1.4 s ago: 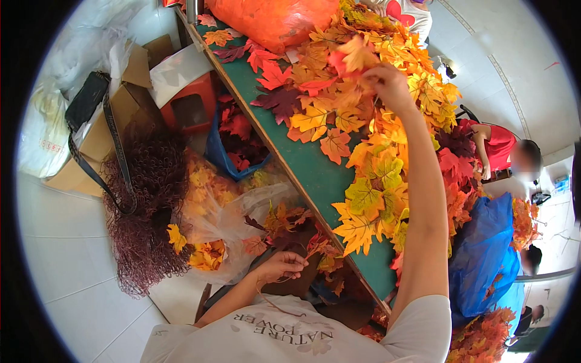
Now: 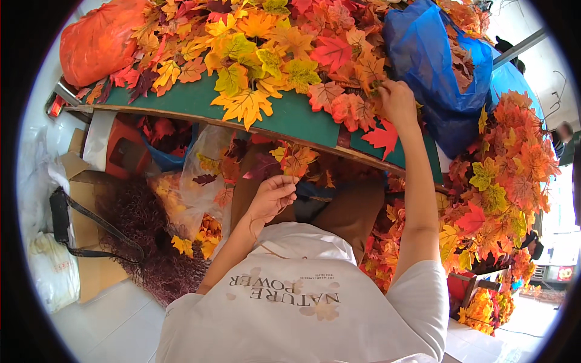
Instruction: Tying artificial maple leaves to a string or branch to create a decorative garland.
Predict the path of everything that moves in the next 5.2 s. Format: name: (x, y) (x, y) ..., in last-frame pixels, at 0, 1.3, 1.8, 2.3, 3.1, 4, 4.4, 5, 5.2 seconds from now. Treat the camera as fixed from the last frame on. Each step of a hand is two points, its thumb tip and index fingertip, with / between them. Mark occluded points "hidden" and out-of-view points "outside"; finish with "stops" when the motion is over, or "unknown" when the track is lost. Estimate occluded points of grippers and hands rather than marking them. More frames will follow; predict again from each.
maple leaf garland on brown stem: (286, 163) (292, 171) (291, 170) (276, 161) (279, 162) (275, 159) (276, 160) (271, 155) (271, 166)
orange maple leaf sprig: (372, 80) (326, 172) (326, 176) (295, 156) hidden hidden hidden hidden hidden
yellow-green maple leaf sprig: (298, 74) (298, 74) (298, 74) (298, 74) (298, 74) (298, 74) (291, 57) (314, 120) (291, 152)
left hand: (292, 184)/(296, 179) (317, 195)/(316, 181) (313, 192)/(311, 183) (295, 174)/(292, 170) (284, 175)/(290, 172) (285, 175)/(291, 173) (288, 175)/(294, 173) (286, 172)/(292, 168) (297, 176)/(302, 177)
right hand: (382, 88)/(386, 84) (328, 184)/(326, 181) (321, 189)/(324, 182) (304, 195)/(304, 184) (404, 128)/(405, 121) (329, 95)/(327, 87) (302, 79)/(294, 68) (332, 127)/(323, 111) (317, 172)/(306, 166)

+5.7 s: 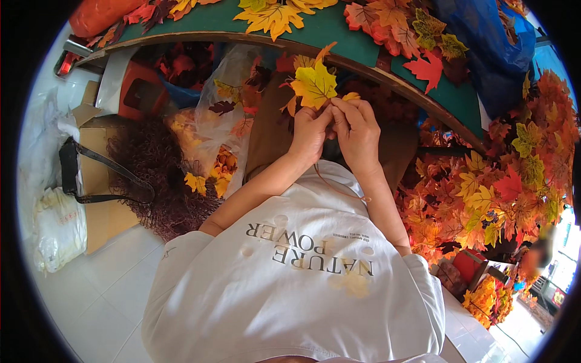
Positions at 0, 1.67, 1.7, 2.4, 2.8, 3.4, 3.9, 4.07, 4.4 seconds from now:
maple leaf garland on brown stem: (304, 91) (314, 87) (314, 87) (313, 86) (312, 87) (310, 85) (304, 85) (294, 86) (279, 78)
yellow-green maple leaf sprig: (320, 86) (359, 91) (359, 91) (358, 92) (357, 92) (354, 92) (349, 108) (333, 84) (304, 59)
left hand: (333, 104)/(337, 106) (347, 112)/(342, 101) (347, 112)/(342, 100) (346, 111)/(342, 100) (345, 111)/(341, 101) (342, 109)/(336, 99) (325, 106)/(320, 102) (317, 95)/(314, 94) (297, 75)/(297, 75)
right hand: (338, 112)/(338, 100) (364, 109)/(353, 107) (364, 108)/(352, 107) (360, 109)/(348, 108) (359, 109)/(348, 108) (352, 110)/(348, 108) (332, 115)/(334, 116) (330, 112)/(329, 106) (325, 131)/(318, 120)

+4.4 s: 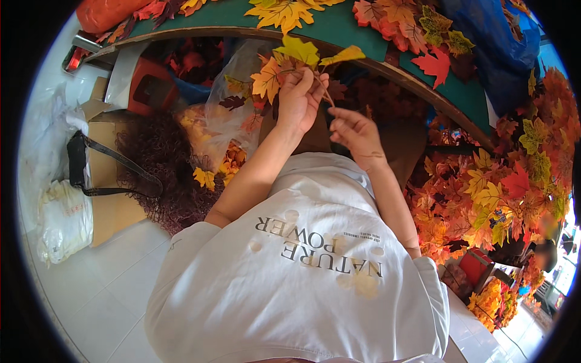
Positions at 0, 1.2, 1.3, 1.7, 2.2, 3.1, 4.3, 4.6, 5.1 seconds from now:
maple leaf garland on brown stem: (289, 73) (289, 82) (290, 82) (290, 84) (291, 85) (289, 75) (293, 80) stops
yellow-green maple leaf sprig: (313, 54) (291, 66) (294, 66) (292, 67) (290, 69) (286, 57) (290, 62) stops
pink and orange maple leaf sprig: hidden (401, 2) (401, 2) (400, 4) (405, 5) (368, 57) (357, 77) stops
left hand: (306, 69)/(307, 70) (338, 104)/(343, 99) (341, 106)/(346, 102) (342, 106)/(346, 102) (340, 101)/(342, 96) (344, 89)/(343, 78) (351, 98)/(348, 80) stops
right hand: (334, 125)/(327, 114) (425, 18)/(425, 10) (421, 17)/(423, 10) (423, 11)/(425, 10) (424, 14)/(423, 20) (359, 72)/(359, 73) (363, 90)/(361, 85) stops

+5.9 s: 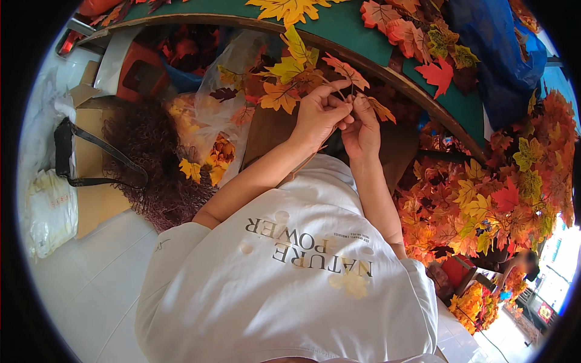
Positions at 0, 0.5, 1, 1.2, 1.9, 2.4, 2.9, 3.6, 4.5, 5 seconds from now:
maple leaf garland on brown stem: (292, 76) (302, 82) (294, 79) (291, 76) (297, 79) (309, 79) (305, 74) (312, 79) (344, 105) (346, 114)
yellow-green maple leaf sprig: (293, 57) (288, 56) (279, 58) (276, 56) (280, 60) (286, 60) (284, 57) (293, 63) hidden hidden
pink and orange maple leaf sprig: (359, 85) (347, 90) (334, 89) (331, 86) (340, 87) (345, 81) (346, 71) (355, 78) hidden hidden
pale tan maple leaf sprig: hidden hidden hidden (442, 20) (497, 17) (464, 72) (458, 69) stops
orange three-leaf maple sprig: hidden hidden hidden hidden hidden hidden hidden (520, 99) (378, 75) (375, 79)
left hand: (352, 105)/(349, 85) (344, 104)/(343, 91) (329, 96)/(333, 94) (325, 93)/(329, 92) (332, 104)/(338, 92) (338, 104)/(345, 98) (349, 104)/(356, 93) (349, 117)/(360, 101) (349, 95)/(349, 66) (352, 98)/(352, 72)
right hand: (361, 99)/(358, 95) (350, 102)/(350, 99) (446, 22)/(448, 18) (442, 26)/(441, 23) (501, 48)/(500, 40) (463, 92)/(468, 86) (478, 77)/(481, 75) (506, 85)/(507, 84) (367, 91)/(359, 89) (367, 94)/(359, 95)

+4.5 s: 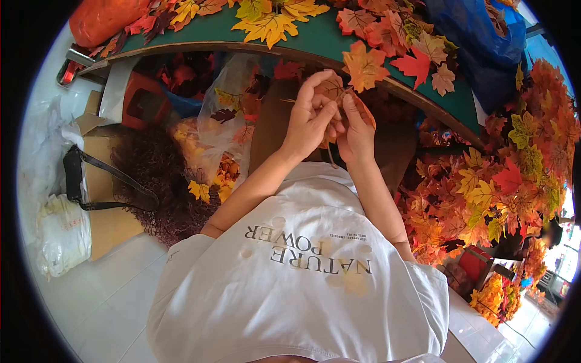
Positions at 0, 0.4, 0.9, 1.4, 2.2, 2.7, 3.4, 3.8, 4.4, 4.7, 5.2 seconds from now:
maple leaf garland on brown stem: (331, 113) (334, 121) (333, 124) (334, 121) (333, 124) (334, 121) (343, 122) (351, 117) (345, 111) (336, 99) (326, 95)
orange three-leaf maple sprig: (360, 80) (357, 85) (356, 86) (356, 86) (357, 90) (362, 96) (368, 105) (370, 102) (360, 104) (353, 91) (332, 85)
coral maple leaf sprig: hidden hidden hidden hidden hidden hidden hidden hidden (408, 17) (422, 15) outside
left hand: (334, 103)/(331, 76) (338, 106)/(334, 81) (338, 107)/(336, 84) (339, 108)/(336, 85) (340, 112)/(341, 88) (341, 111)/(340, 89) (340, 112)/(340, 99) (335, 118)/(336, 114) (326, 116)/(335, 110) (331, 122)/(340, 119) (336, 117)/(344, 105)
right hand: (352, 97)/(344, 96) (352, 100)/(345, 102) (351, 102)/(344, 104) (350, 103)/(344, 105) (352, 106)/(347, 104) (351, 108)/(345, 109) (344, 117)/(341, 118) (350, 114)/(347, 118) (408, 13)/(412, 13) (428, 12)/(421, 9) (430, 4)/(425, 0)

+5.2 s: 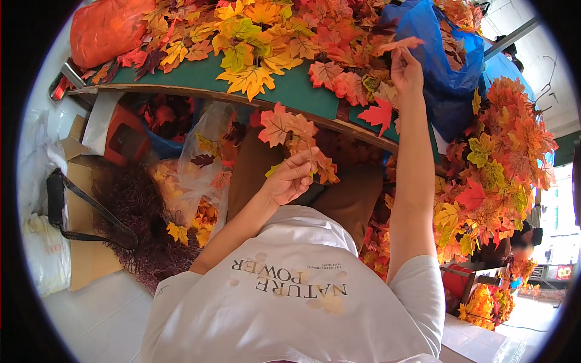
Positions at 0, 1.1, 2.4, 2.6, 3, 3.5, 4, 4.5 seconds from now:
maple leaf garland on brown stem: (298, 145) (276, 137) (285, 149) (301, 155) (370, 148) (449, 151) (461, 146) (450, 154)
coral maple leaf sprig: (398, 44) (323, 136) (303, 163) hidden hidden hidden hidden hidden
left hand: (307, 164)/(314, 153) (311, 157)/(309, 137) (299, 151)/(308, 145) (302, 153)/(311, 145) (348, 188)/(363, 177) (333, 153)/(341, 156) (335, 142)/(336, 142) (339, 185)/(347, 151)
right hand: (390, 50)/(386, 47) (323, 150)/(319, 145) (312, 176)/(315, 167) (318, 191)/(313, 180) (385, 190)/(384, 186) (557, 131)/(553, 129) (552, 118)/(550, 125) (539, 121)/(538, 124)

